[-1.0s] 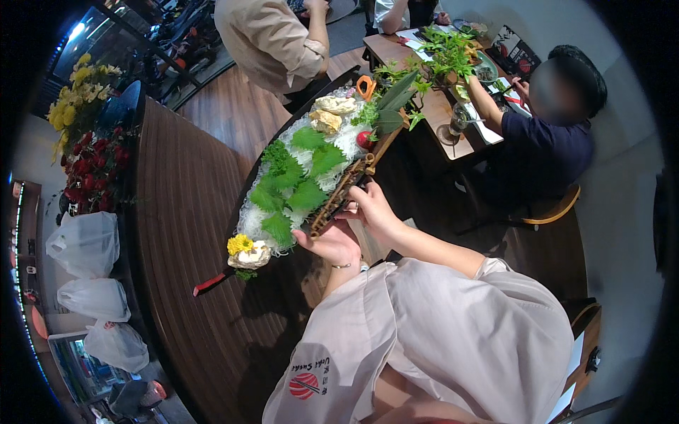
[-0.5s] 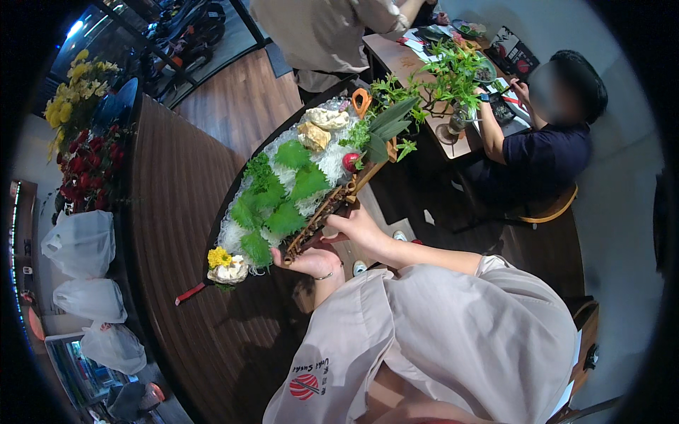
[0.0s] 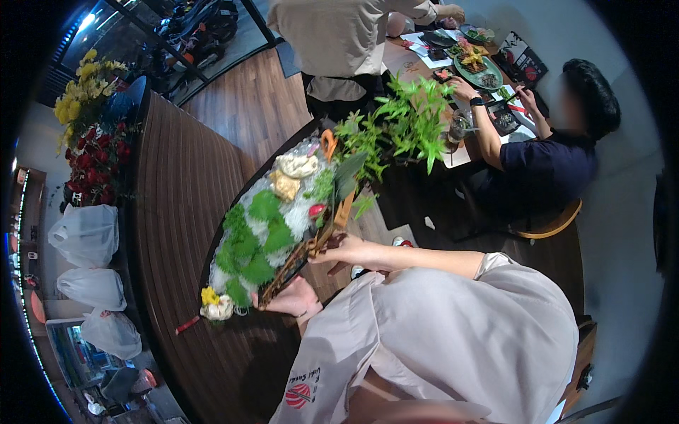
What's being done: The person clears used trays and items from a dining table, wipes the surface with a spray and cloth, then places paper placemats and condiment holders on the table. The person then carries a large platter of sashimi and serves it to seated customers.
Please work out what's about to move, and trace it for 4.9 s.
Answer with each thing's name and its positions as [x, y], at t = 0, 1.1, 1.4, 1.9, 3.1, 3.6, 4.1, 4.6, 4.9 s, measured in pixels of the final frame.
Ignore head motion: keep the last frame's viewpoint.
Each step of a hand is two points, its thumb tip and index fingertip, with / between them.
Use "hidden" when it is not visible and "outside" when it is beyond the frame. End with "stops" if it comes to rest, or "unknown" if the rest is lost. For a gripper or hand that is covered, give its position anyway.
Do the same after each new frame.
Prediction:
garnished wooden sashimi boat platter: [276, 220] [343, 388] [366, 383] [366, 384] [397, 369] [408, 363] [450, 350] [475, 343] [483, 341]
left hand: [250, 295]/[249, 267] [324, 407]/[312, 391] [374, 422]/[356, 419] [406, 404]/[394, 402] [434, 389]/[420, 380] [441, 385]/[429, 375] [504, 362]/[491, 360] [536, 337]/[522, 342] [540, 334]/[524, 338]
right hand: [312, 260]/[307, 251] [401, 353]/[387, 345] [416, 330]/[406, 326] [376, 290]/[379, 297] [444, 315]/[431, 318] [441, 297]/[433, 300] [431, 262]/[426, 264] [419, 251]/[413, 255] [422, 246]/[417, 250]

